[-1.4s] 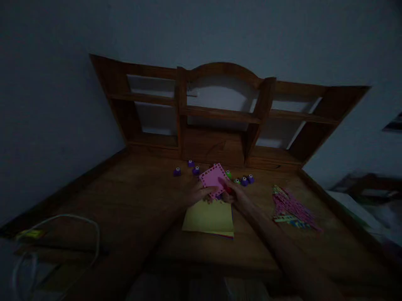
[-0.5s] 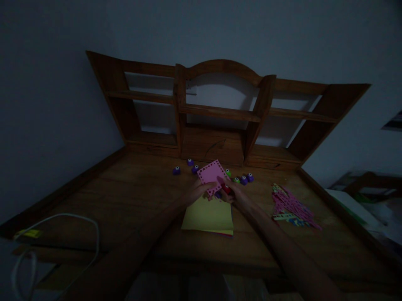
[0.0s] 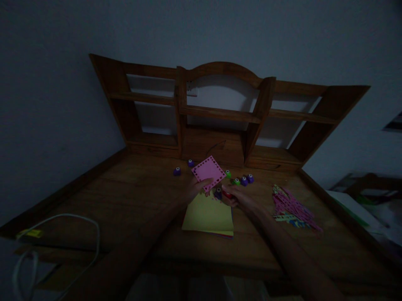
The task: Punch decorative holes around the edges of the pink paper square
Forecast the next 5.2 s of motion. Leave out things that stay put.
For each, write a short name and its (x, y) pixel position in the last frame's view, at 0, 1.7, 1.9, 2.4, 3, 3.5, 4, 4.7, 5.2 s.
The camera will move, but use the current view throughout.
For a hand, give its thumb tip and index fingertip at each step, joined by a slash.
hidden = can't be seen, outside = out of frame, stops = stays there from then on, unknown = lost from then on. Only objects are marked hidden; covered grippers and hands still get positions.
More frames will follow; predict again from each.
pink paper square: (209, 173) hidden (197, 166) (178, 163) (176, 163) (197, 159) (202, 161) (209, 167) (209, 168)
red craft punch: (227, 194) (234, 180) (232, 179) (227, 180) (224, 184) (224, 184) (224, 184) hidden hidden
purple craft punch: (250, 179) (250, 179) (250, 179) (250, 179) (250, 179) (251, 178) (234, 174) (223, 179) (224, 180)
right hand: (223, 186)/(230, 200) (227, 179)/(229, 180) (227, 180)/(227, 174) (226, 181)/(228, 177) (231, 178)/(230, 175) (249, 178)/(252, 180) (232, 176)/(232, 169) (220, 188)/(221, 176) (221, 187)/(222, 177)

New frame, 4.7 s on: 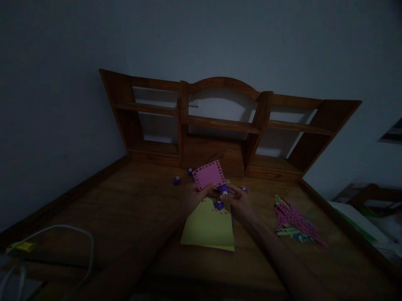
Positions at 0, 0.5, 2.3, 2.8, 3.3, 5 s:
pink paper square: (209, 176) (210, 178) (204, 178) (212, 184) (214, 188) (216, 189)
purple craft punch: (224, 190) (225, 191) (222, 192) (234, 185) hidden (239, 182)
left hand: (213, 185)/(210, 193) (214, 186)/(211, 194) (208, 181)/(207, 192) (217, 190)/(216, 190) (214, 188)/(211, 171) (213, 185)/(212, 188)
right hand: (221, 199)/(222, 186) (222, 198)/(222, 187) (220, 197)/(220, 192) (236, 182)/(233, 183) unknown

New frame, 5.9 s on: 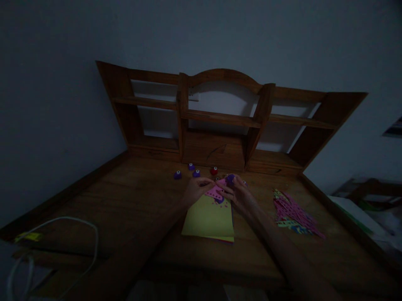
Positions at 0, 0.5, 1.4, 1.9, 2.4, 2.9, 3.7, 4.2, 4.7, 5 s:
pink paper square: (217, 190) (219, 185) (219, 188) (221, 187) (217, 183) (214, 180) (215, 185) stops
purple craft punch: (230, 181) (239, 175) (241, 175) (238, 177) (222, 187) (223, 186) (225, 187) (224, 189) stops
left hand: (215, 184)/(215, 184) (216, 183)/(216, 183) (216, 183)/(225, 193) (219, 193)/(222, 194) unknown
right hand: (234, 180)/(233, 178) (245, 174)/(242, 174) (246, 173)/(240, 174) (243, 175)/(236, 176) (220, 193)/(220, 183) (220, 192)/(219, 183) (222, 190)/(221, 187) (223, 188)/(222, 187) (222, 191)/(221, 187) (220, 192)/(220, 187)

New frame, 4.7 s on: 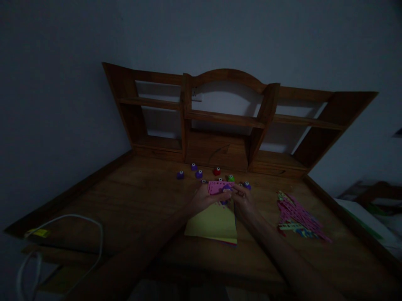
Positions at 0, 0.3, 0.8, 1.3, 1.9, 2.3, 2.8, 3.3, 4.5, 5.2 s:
pink paper square: (217, 187) (218, 188) (218, 187) (218, 185) (217, 187) (217, 187) (218, 183) (221, 178) (221, 177) (221, 181)
left hand: (230, 195)/(230, 192) (233, 198)/(230, 190) (232, 197)/(231, 191) (232, 198)/(230, 189) (232, 197)/(232, 191) (234, 194)/(233, 191) (228, 191)/(229, 184) (221, 182)/(221, 183) (218, 182)/(215, 191) (218, 183)/(217, 192)

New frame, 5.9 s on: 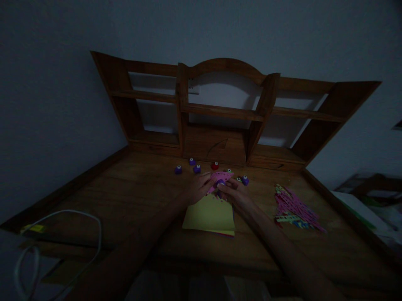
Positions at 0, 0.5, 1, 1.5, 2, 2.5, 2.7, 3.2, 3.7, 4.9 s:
left hand: (216, 179)/(218, 183) (219, 179)/(219, 180) (228, 190)/(227, 183) (228, 188)/(226, 184) (230, 191)/(226, 185) (228, 189)/(223, 185) (228, 189)/(224, 186) (226, 192)/(225, 180) (218, 176)/(219, 184) (227, 189)/(225, 185)

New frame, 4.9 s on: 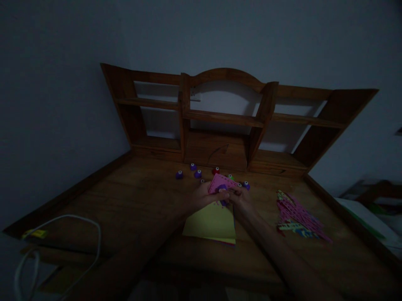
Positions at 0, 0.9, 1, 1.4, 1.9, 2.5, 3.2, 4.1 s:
pink paper square: (220, 182) (220, 182) (220, 181) (219, 180) (208, 174) stops
purple craft punch: (223, 191) (221, 189) (221, 189) (221, 189) (224, 188) (238, 184) (240, 180) hidden
left hand: (228, 195)/(226, 190) (228, 192)/(224, 192) (228, 192)/(224, 192) (217, 179)/(221, 186) (206, 166)/(218, 172) (215, 178)/(217, 172) (211, 180)/(209, 177) (211, 178)/(206, 168)

